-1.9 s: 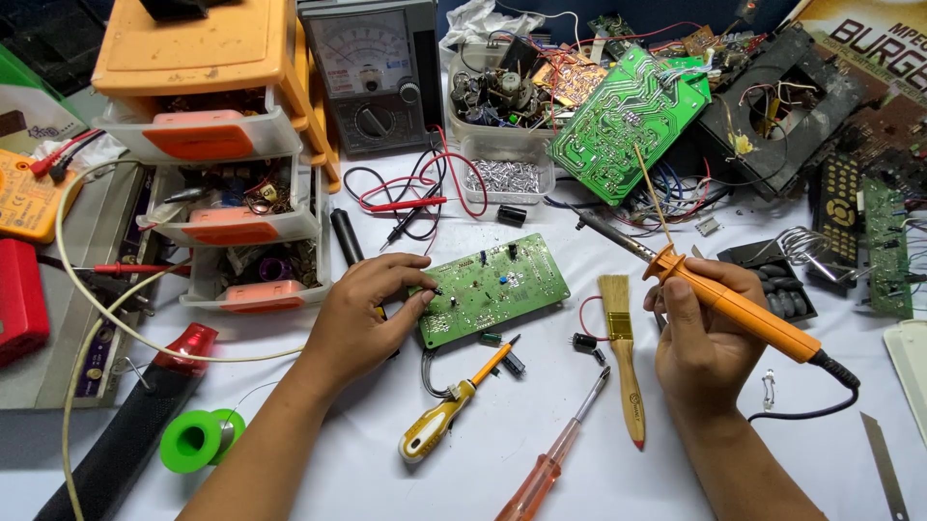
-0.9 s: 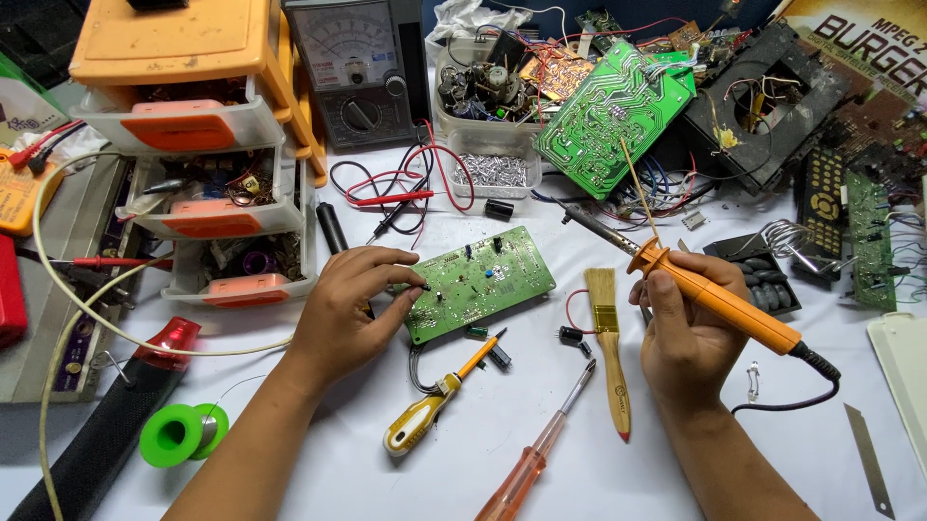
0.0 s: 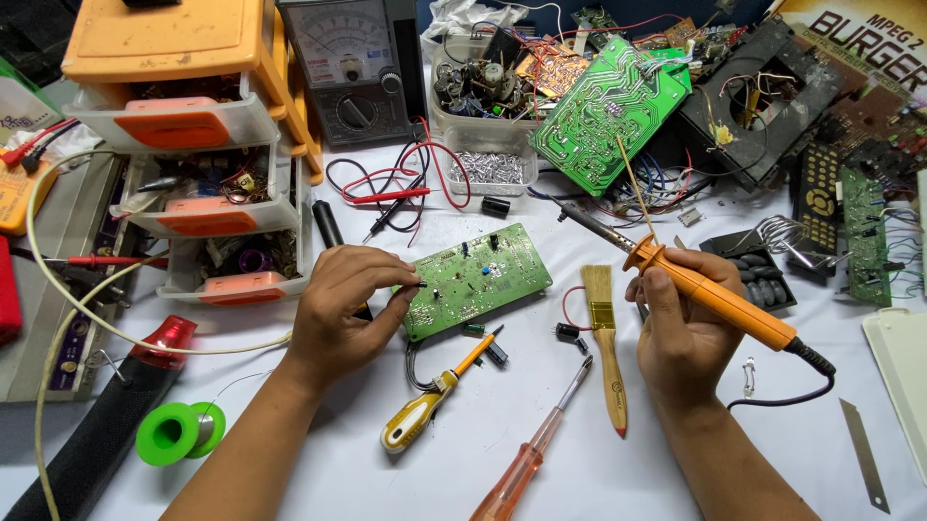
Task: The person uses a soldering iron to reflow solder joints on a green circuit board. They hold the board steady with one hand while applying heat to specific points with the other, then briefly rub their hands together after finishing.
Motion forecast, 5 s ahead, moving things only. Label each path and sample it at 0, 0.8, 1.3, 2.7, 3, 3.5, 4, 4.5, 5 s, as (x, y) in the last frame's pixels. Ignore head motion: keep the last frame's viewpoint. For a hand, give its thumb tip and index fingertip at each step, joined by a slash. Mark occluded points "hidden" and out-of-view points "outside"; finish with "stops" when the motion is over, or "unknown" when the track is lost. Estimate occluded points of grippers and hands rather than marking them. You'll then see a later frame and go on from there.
orange soldering iron: (688, 281) (688, 280) (704, 275) (678, 285) (667, 285) (689, 306) (657, 332) (637, 333) (622, 338)
left hand: (414, 288)/(417, 282) (415, 290)/(420, 284) (448, 294)/(455, 286) (437, 305)/(436, 297) (445, 294)/(448, 284) (470, 286)/(475, 281) stops
right hand: (661, 272)/(667, 256) (662, 272)/(669, 255) (676, 266)/(685, 251) (654, 276)/(663, 263) (645, 280)/(653, 266) (667, 300)/(678, 284) (632, 326)/(636, 315) (611, 326)/(615, 317) (598, 332)/(602, 321)

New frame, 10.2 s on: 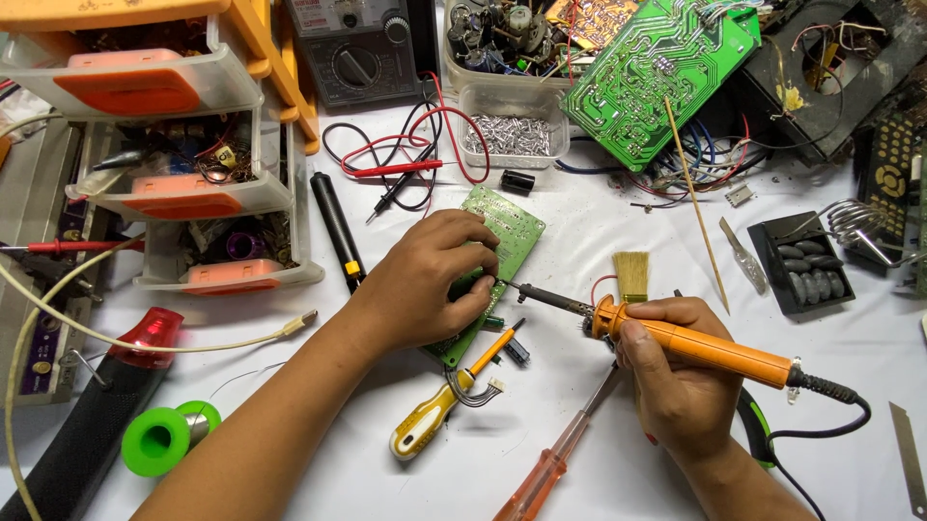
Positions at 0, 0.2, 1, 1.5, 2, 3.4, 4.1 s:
orange soldering iron: (653, 333) (655, 331) (700, 320) stops
right hand: (631, 325)/(635, 315) (633, 324)/(635, 314) (679, 309)/(677, 300) stops

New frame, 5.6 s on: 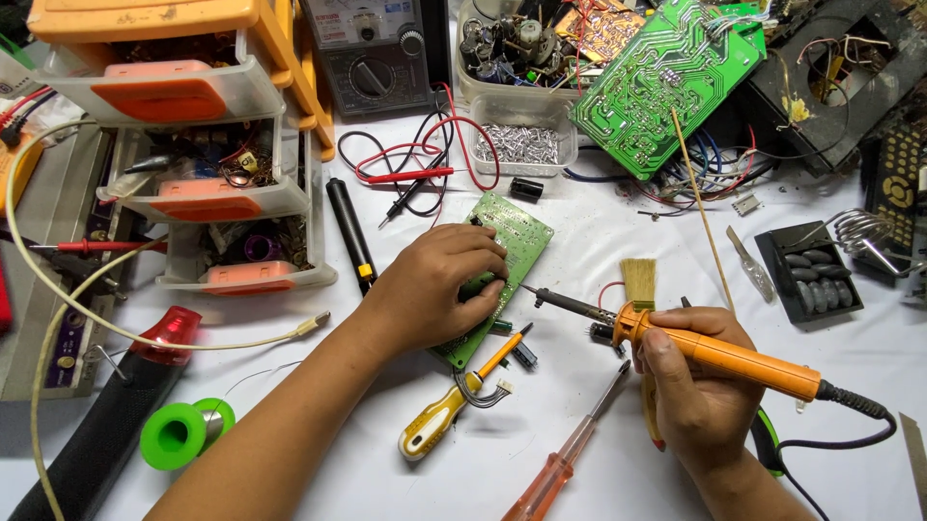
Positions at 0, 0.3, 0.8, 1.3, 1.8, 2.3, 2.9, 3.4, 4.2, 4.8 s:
orange soldering iron: (681, 342) (674, 340) (667, 340) (661, 340) (659, 343) (662, 344) (674, 342) (677, 339) (658, 339) (656, 338)
right hand: (656, 332)/(658, 322) (649, 330)/(654, 323) (642, 331)/(645, 322) (640, 328)/(641, 321) (634, 332)/(638, 323) (636, 333)/(639, 324) (651, 330)/(654, 322) (654, 328)/(659, 320) (637, 331)/(640, 321) (634, 330)/(638, 317)

